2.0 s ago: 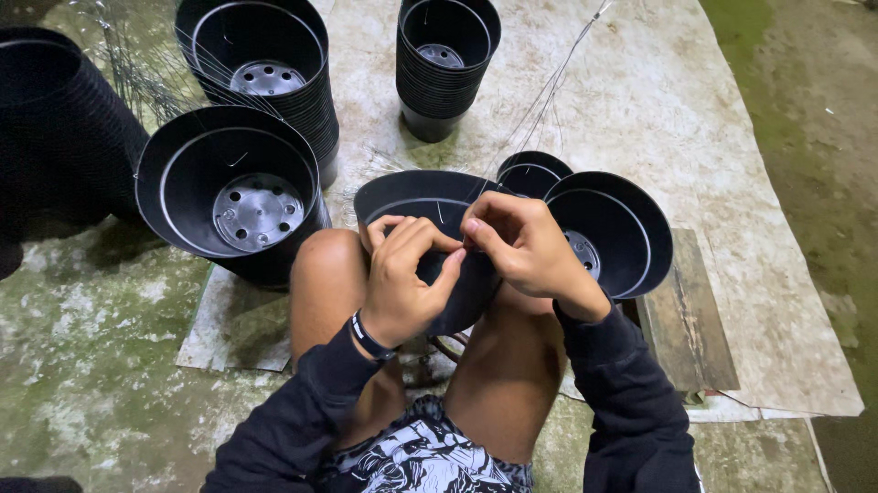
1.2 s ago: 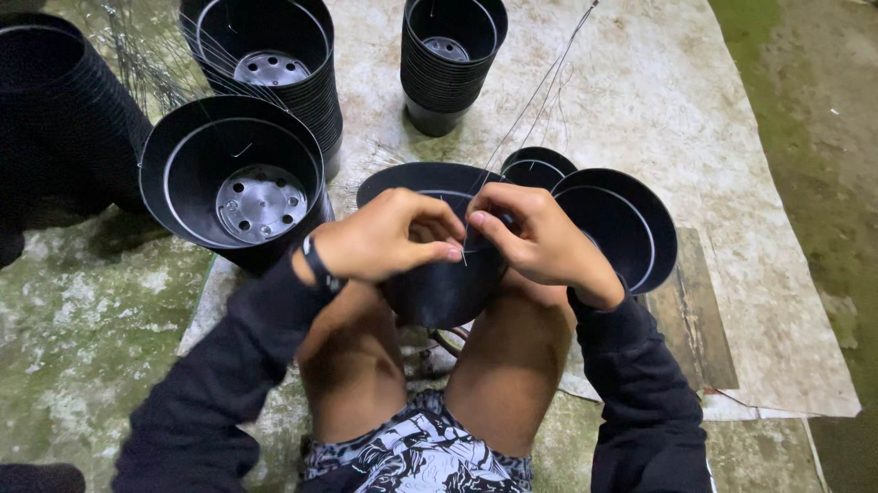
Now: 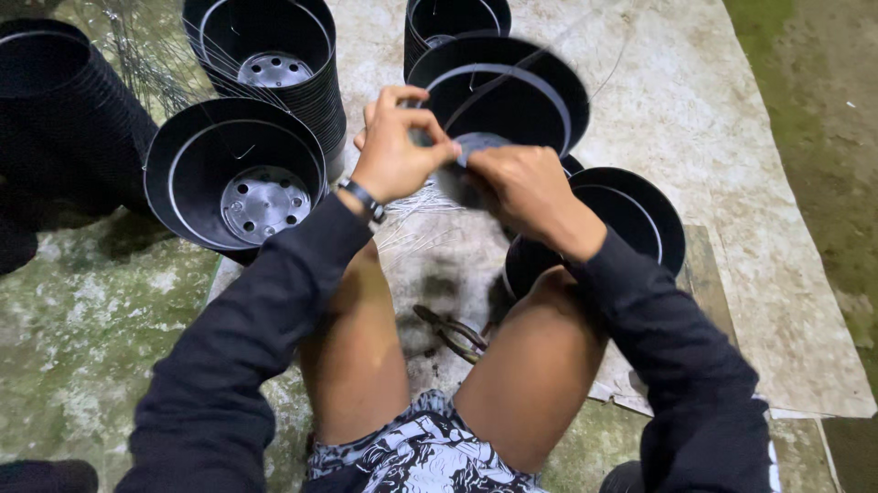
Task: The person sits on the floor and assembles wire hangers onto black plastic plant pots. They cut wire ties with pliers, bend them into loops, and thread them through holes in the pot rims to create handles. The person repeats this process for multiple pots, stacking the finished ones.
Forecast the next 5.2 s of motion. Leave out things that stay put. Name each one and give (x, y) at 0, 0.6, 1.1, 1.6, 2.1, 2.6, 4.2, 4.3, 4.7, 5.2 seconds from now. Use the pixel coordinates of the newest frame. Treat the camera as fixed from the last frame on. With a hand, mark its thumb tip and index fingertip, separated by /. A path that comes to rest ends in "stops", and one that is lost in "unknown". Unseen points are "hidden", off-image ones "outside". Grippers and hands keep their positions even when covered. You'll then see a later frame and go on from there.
black plastic pot with wire hanger: (494, 116) (515, 93) (503, 86) (463, 183) (455, 292) (434, 271) (497, 134) (555, 122) (670, 115) (619, 128)
black plastic pot with wire hanger: (567, 167) (567, 167) (567, 167) (567, 167) (567, 167) (567, 167) (567, 167) (567, 167) (567, 167) (564, 40)
left hand: (453, 153)/(437, 153) (465, 149)/(454, 156) (461, 172)/(456, 163) (397, 180)/(400, 178) (385, 161)/(407, 150) (369, 98)/(384, 123) unknown
right hand: (473, 180)/(473, 169) (476, 174)/(481, 173) (458, 181)/(463, 176) (549, 233)/(512, 198) (496, 341)/(502, 322) (447, 331)/(434, 320) (493, 186)/(466, 164) (527, 154)/(506, 127) (627, 151)/(630, 121) (621, 168)/(633, 168)

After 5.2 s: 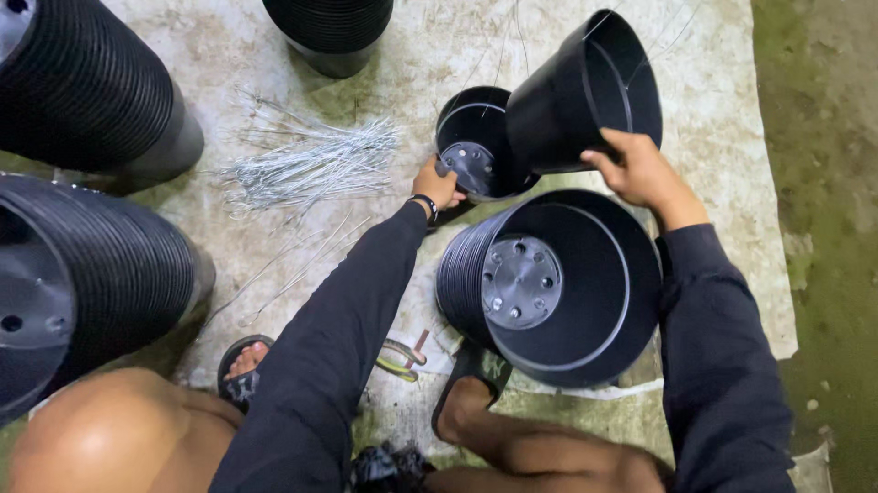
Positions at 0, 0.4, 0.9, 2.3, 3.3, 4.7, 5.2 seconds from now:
black plastic pot with wire hanger: (587, 99) (545, 99) (518, 124) (725, 290) (722, 311) stops
black plastic pot with wire hanger: (480, 141) (533, 72) (618, 81) (702, 317) hidden hidden hidden
thin metal wire hanger: hidden hidden hidden (343, 254) (300, 289) (334, 226) (327, 226)
left hand: (462, 164)/(452, 149) (477, 151)/(465, 139) (475, 160)/(463, 139) (356, 278)/(361, 256) (295, 287)/(298, 285) (363, 238)/(367, 234) (360, 240)/(360, 246)
right hand: (586, 154)/(601, 152) (531, 176)/(526, 157) (503, 202)/(500, 181) (654, 312)/(672, 283) (427, 458)/(426, 446) (349, 284)/(342, 283) (348, 298)/(352, 293)

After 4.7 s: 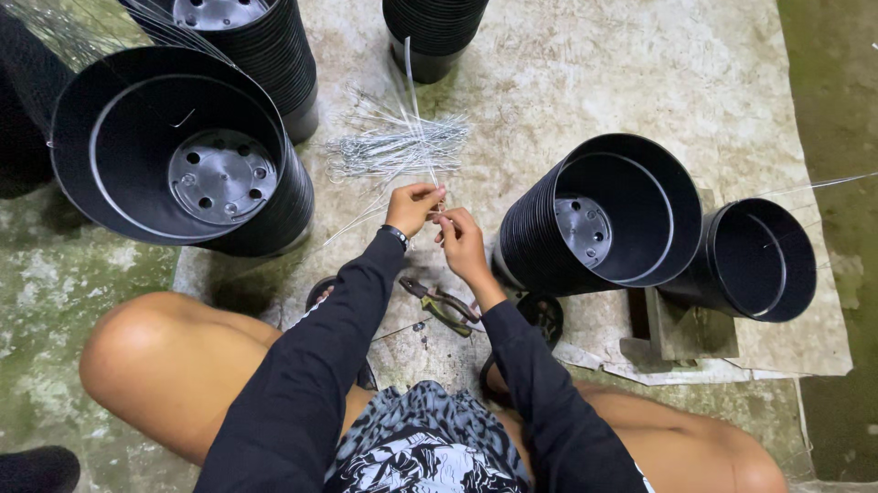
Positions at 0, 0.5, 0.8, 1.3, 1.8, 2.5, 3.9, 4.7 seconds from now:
thin metal wire hanger: (429, 171) (422, 174) (421, 181) (433, 201) (439, 210) (436, 209) (440, 214) (425, 220)
left hand: (448, 185)/(450, 185) (443, 189)/(442, 196) (444, 188)/(444, 197) (447, 183)/(447, 190) (443, 182)/(445, 192) (437, 174)/(439, 182) (451, 192)/(452, 196) (421, 173)/(421, 175)
right hand: (437, 213)/(431, 215) (432, 230)/(434, 228) (432, 232)/(438, 230) (435, 226)/(438, 232) (445, 243)/(450, 240) (448, 240)/(454, 246) (447, 239)/(452, 243) (441, 258)/(452, 264)

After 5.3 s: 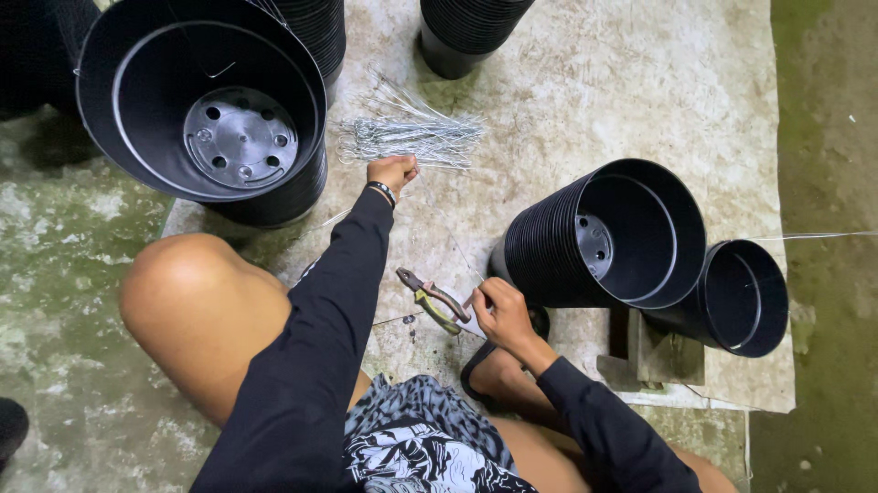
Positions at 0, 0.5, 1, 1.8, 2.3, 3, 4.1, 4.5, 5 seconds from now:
pliers with yellow-green handles: (431, 299) (431, 299) (431, 299) (431, 299) (431, 299) (431, 299) (423, 292) (431, 286) (428, 278)
thin metal wire hanger: (428, 205) (425, 206) (425, 203) (421, 205) (461, 228) (448, 245) (386, 264) (380, 266) (357, 277)
left hand: (422, 147)/(422, 149) (413, 145)/(408, 149) (411, 138)/(405, 137) (434, 141)/(432, 143) (471, 225)/(465, 226) (455, 248)/(453, 249) (407, 248)/(414, 252) (408, 249)/(416, 255) (416, 253)/(421, 257)
right hand: (475, 291)/(482, 297) (470, 314)/(480, 312) (471, 321)/(477, 317) (433, 349)/(421, 311) (469, 215)/(467, 209) (452, 242)/(454, 240) (426, 312)/(434, 281) (429, 298)/(437, 292) (424, 292)/(411, 282)

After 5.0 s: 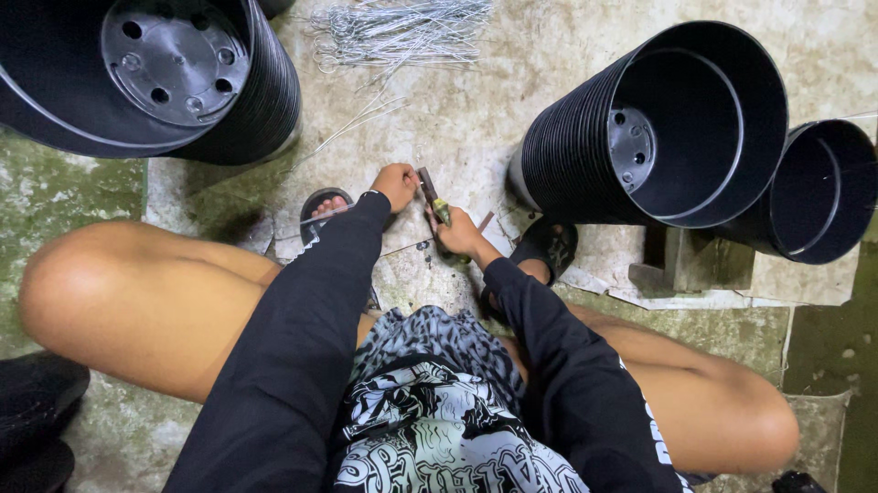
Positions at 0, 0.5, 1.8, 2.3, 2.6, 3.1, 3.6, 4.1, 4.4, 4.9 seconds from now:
pliers with yellow-green handles: (435, 201) (434, 199) (432, 186) (434, 193) (430, 189) (434, 188) (438, 186) (445, 184) (444, 188) (450, 193)
right hand: (431, 217)/(416, 207) (427, 213)/(423, 201) (420, 196)/(430, 199) (419, 201)/(428, 202) (416, 196)/(425, 203) (417, 201)/(427, 203) (422, 198)/(431, 199) (420, 192)/(430, 195) (423, 194)/(433, 195) (436, 197)/(449, 190)

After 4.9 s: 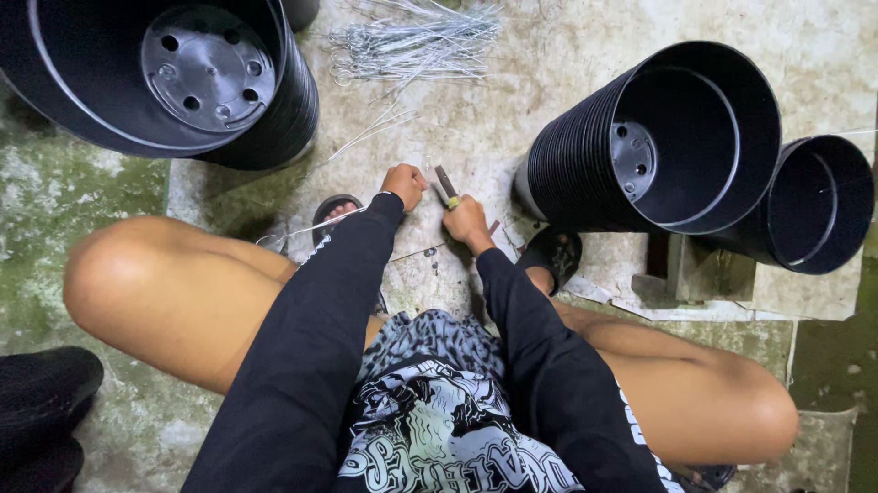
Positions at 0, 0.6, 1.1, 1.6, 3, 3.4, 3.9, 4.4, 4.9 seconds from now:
pliers with yellow-green handles: (450, 194) (495, 231) stops
thin metal wire hanger: (357, 212) (441, 175) (438, 175) (443, 177) (448, 215) (444, 212) (438, 214) (441, 212) (451, 166)
left hand: (426, 173)/(434, 179) (452, 162)/(449, 161) (443, 174)/(441, 178) (443, 176)/(441, 174) (453, 214)/(457, 212) (450, 214)/(453, 213) (452, 215)/(449, 213) (451, 207)/(447, 203) (426, 149)/(423, 151)
right hand: (439, 203)/(452, 197) (440, 177)/(442, 165) (439, 174)/(442, 176) (453, 172)/(455, 174) (452, 221)/(451, 231) (448, 216)/(451, 228) (447, 221)/(452, 228) (436, 208)/(450, 204) (462, 169)/(471, 174)

